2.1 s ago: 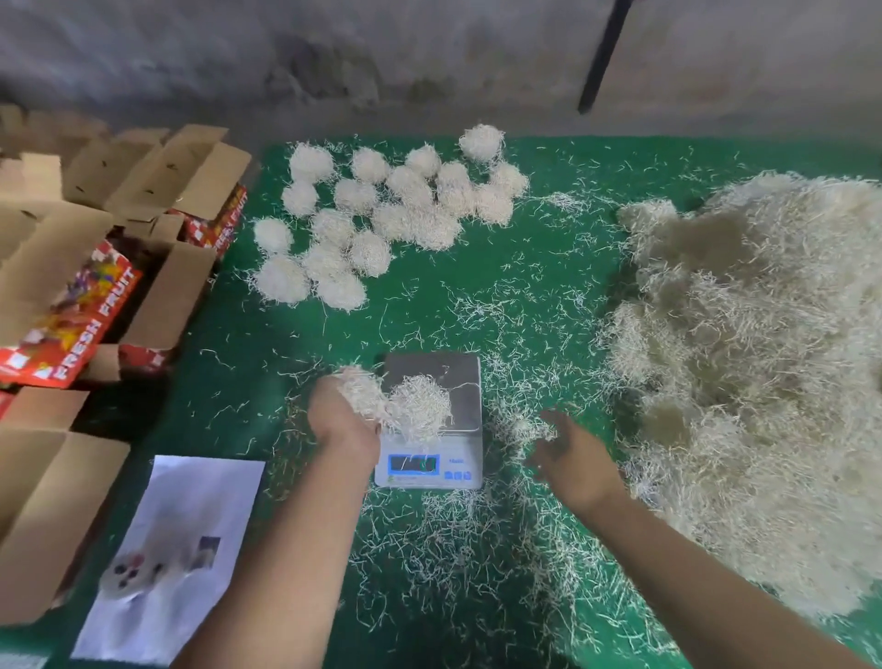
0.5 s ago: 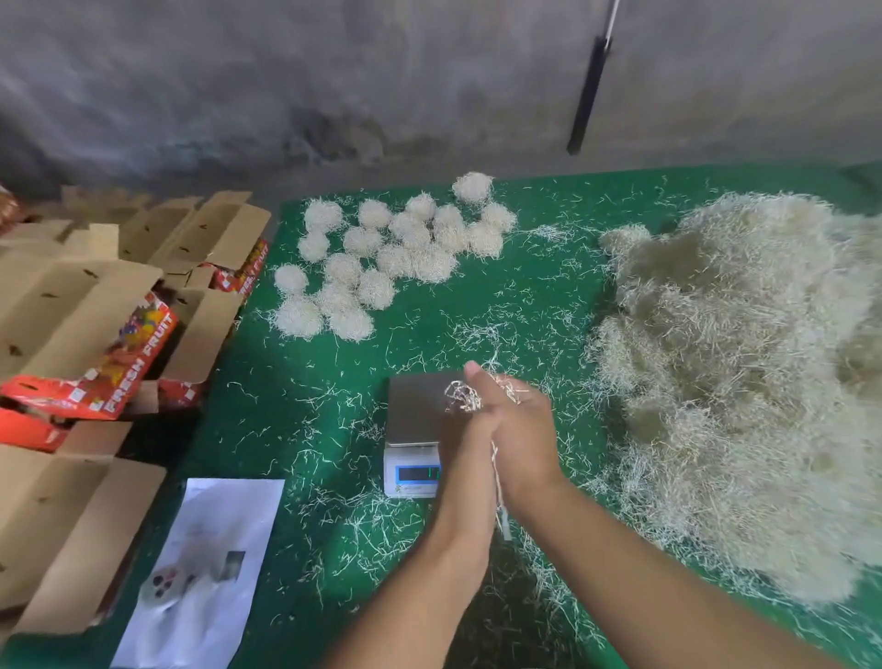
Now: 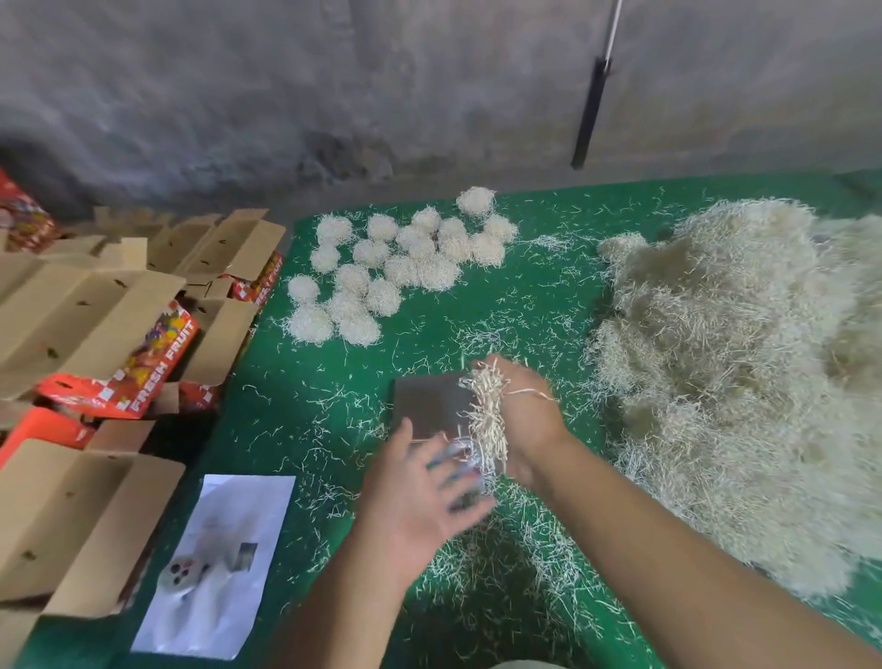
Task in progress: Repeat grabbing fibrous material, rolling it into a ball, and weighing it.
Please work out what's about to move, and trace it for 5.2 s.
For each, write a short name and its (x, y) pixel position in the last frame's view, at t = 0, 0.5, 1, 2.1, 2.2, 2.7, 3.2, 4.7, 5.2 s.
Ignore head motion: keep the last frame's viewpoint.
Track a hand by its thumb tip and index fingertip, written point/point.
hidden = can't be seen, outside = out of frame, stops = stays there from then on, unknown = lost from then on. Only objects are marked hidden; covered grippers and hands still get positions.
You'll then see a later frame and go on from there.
ball of pale fibers: (487, 418) (436, 462) (392, 420) (422, 473) (422, 474) (404, 421) (435, 400) (422, 400) (422, 394)
left hand: (417, 421)/(454, 432) (434, 415)/(469, 421) (358, 403)/(369, 407) (441, 428)/(466, 425) (425, 420)/(455, 425) (427, 417)/(398, 399) (423, 419)/(444, 389) (334, 466)/(350, 454) (447, 424)/(414, 364)
right hand: (471, 358)/(462, 378) (416, 425)/(438, 449) (416, 434)/(423, 390) (406, 447)/(401, 404) (400, 451)/(413, 396) (451, 456)/(466, 412) (572, 533)/(589, 525) (553, 497)/(552, 500) (547, 532)/(546, 530)

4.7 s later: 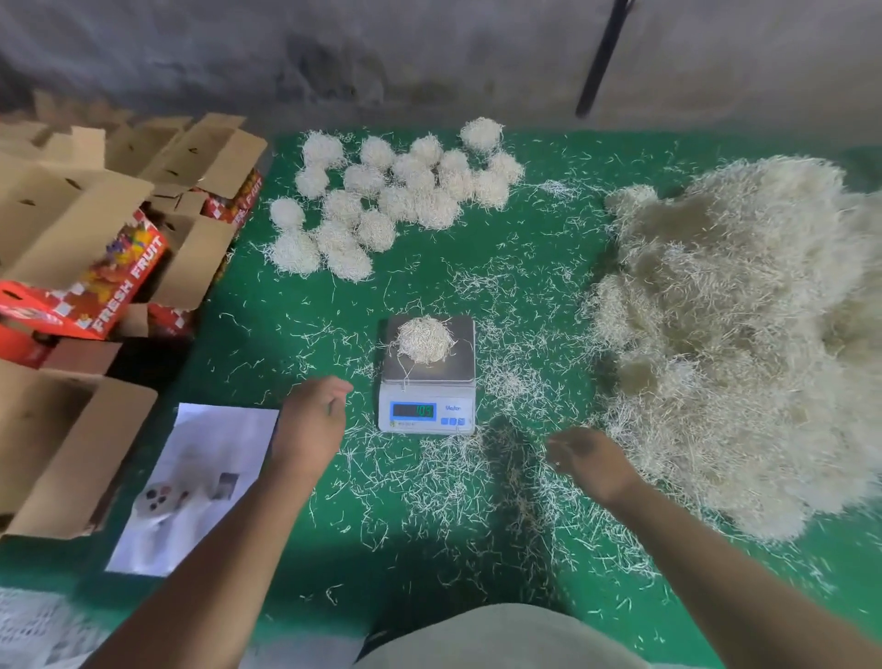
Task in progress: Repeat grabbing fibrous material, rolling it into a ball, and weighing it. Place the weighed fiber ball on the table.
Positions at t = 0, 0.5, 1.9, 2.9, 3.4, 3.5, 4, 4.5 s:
ball of pale fibers: (425, 339) (424, 333) (536, 405) hidden hidden hidden (277, 297) (277, 297)
left hand: (328, 400)/(345, 389) (447, 366)/(415, 302) (547, 412)/(480, 334) unknown
right hand: (551, 444)/(548, 446) (543, 476)/(540, 474) (506, 352)/(480, 362) unknown

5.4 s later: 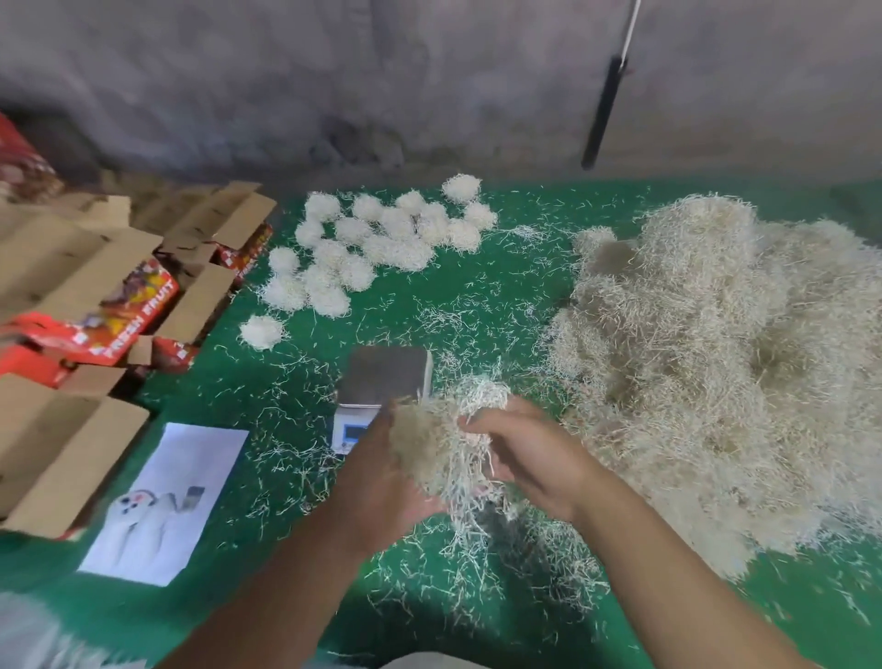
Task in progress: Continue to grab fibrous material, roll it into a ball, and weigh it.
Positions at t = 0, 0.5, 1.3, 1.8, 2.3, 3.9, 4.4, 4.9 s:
ball of pale fibers: (448, 441) (345, 449) (375, 495) (332, 493) (335, 468) (356, 482) (380, 497) (406, 514)
left hand: (425, 426)/(413, 409) (342, 444)/(341, 426) (357, 535)/(369, 427) (333, 435)/(384, 445) (330, 414)/(346, 413) (394, 475)/(393, 435) unknown
right hand: (456, 426)/(469, 426) (391, 437)/(408, 406) (375, 416)/(339, 432) (337, 415)/(326, 478) (405, 429)/(411, 425) (472, 473)/(491, 452) unknown

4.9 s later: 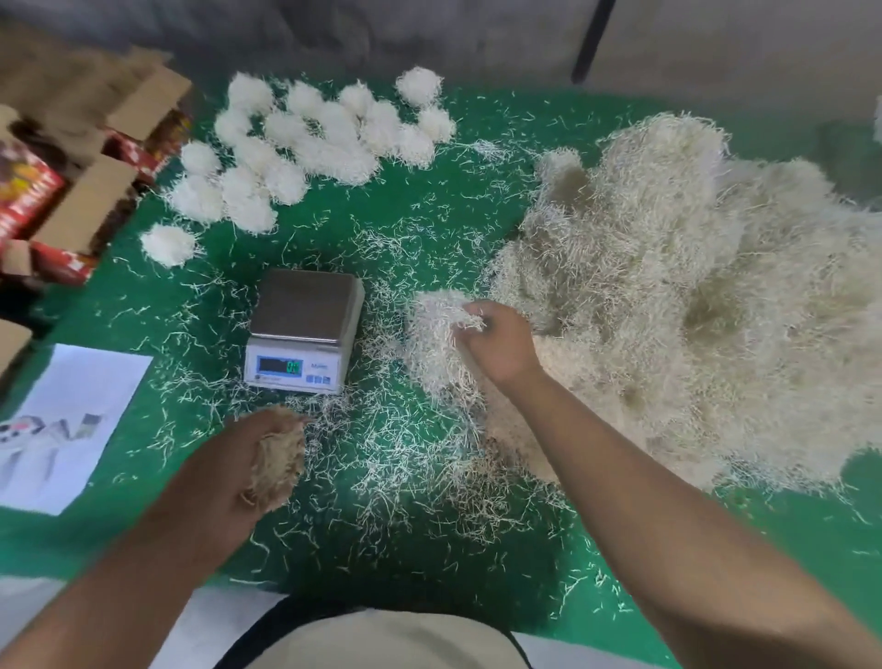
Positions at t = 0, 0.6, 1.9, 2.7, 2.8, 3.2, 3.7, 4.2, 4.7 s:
ball of pale fibers: (276, 463) (398, 322) (371, 304) (399, 296) (411, 286) (551, 325) (651, 243) (773, 151) (435, 311)
left hand: (297, 423)/(302, 417) (410, 336)/(374, 262) (317, 297)/(300, 306) (410, 291)/(361, 270) (424, 287)/(371, 248) (550, 415)/(512, 320) (478, 409)/(454, 361) (502, 427)/(485, 346) (419, 250)/(437, 270)
right hand: (461, 333)/(467, 307) (439, 305)/(460, 263) (417, 326)/(464, 299) (562, 351)/(603, 354) (571, 345)/(616, 349) (586, 310)/(599, 306) (707, 224)/(705, 219) (849, 120)/(810, 147) (443, 299)/(437, 293)

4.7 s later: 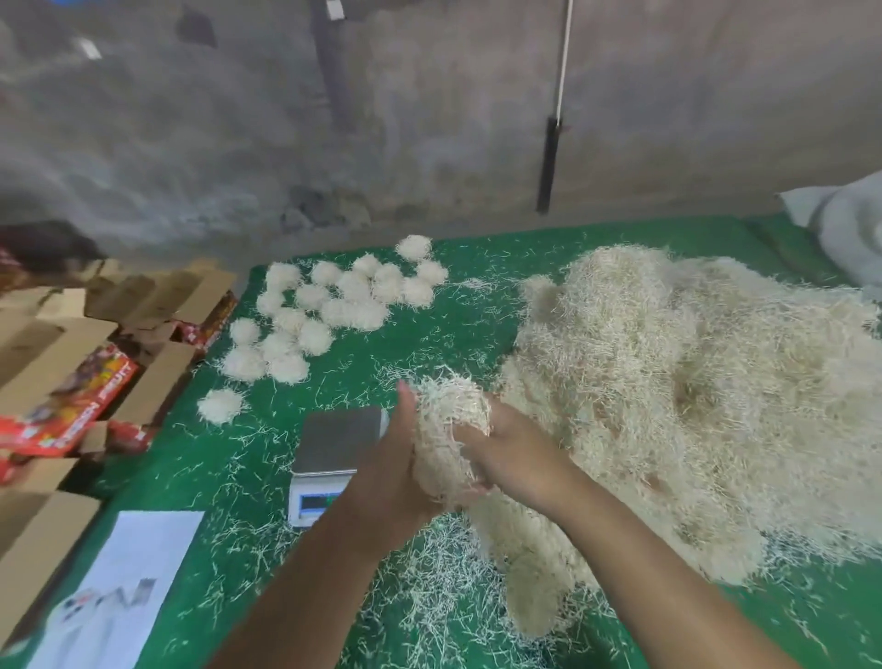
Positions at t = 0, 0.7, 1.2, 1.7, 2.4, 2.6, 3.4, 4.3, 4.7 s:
ball of pale fibers: (448, 430) (306, 477) (290, 493) (268, 528) (279, 509) (286, 504) (344, 533) (330, 527) (349, 525)
left hand: (429, 388)/(446, 398) (287, 480)/(297, 451) (269, 484)/(299, 474) (256, 490)/(277, 486) (291, 452)/(284, 438) (287, 457)/(296, 425) (333, 509)/(349, 467) (320, 480)/(356, 507) (342, 464)/(376, 492)
right hand: (452, 420)/(447, 416) (270, 423)/(246, 446) (258, 426)/(230, 455) (253, 473)/(243, 478) (223, 535)/(280, 470) (379, 454)/(343, 473) (336, 453)/(305, 476) (320, 486)/(283, 520) (346, 483)/(335, 506)

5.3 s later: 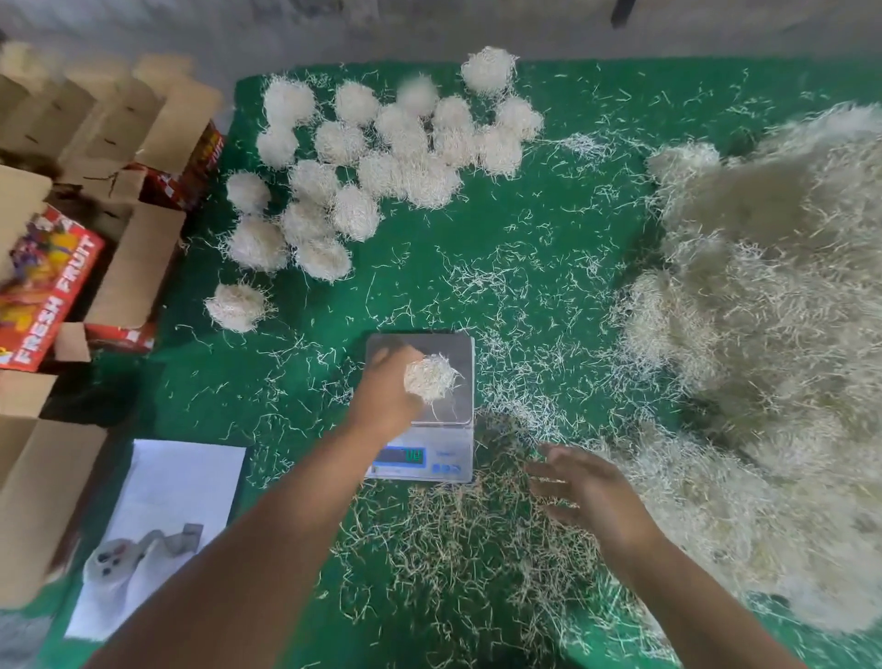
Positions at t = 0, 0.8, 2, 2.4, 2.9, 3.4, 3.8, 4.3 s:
loose tuft of pale fibers: hidden hidden hidden hidden (647, 496) (637, 506) (637, 497) (517, 434)
left hand: (412, 402)/(421, 360) (334, 411)/(350, 395) (396, 480)/(400, 458) (611, 565)/(607, 523) (640, 516)/(640, 477) (643, 523)/(617, 477) (607, 484)/(576, 453) (517, 449)/(447, 385)
right hand: (550, 455)/(538, 447) (550, 482)/(543, 482) (607, 569)/(597, 557) (672, 581)/(670, 559) (714, 578)/(714, 534) (690, 537)/(685, 513) (797, 537)/(818, 559) (793, 512)/(801, 451)

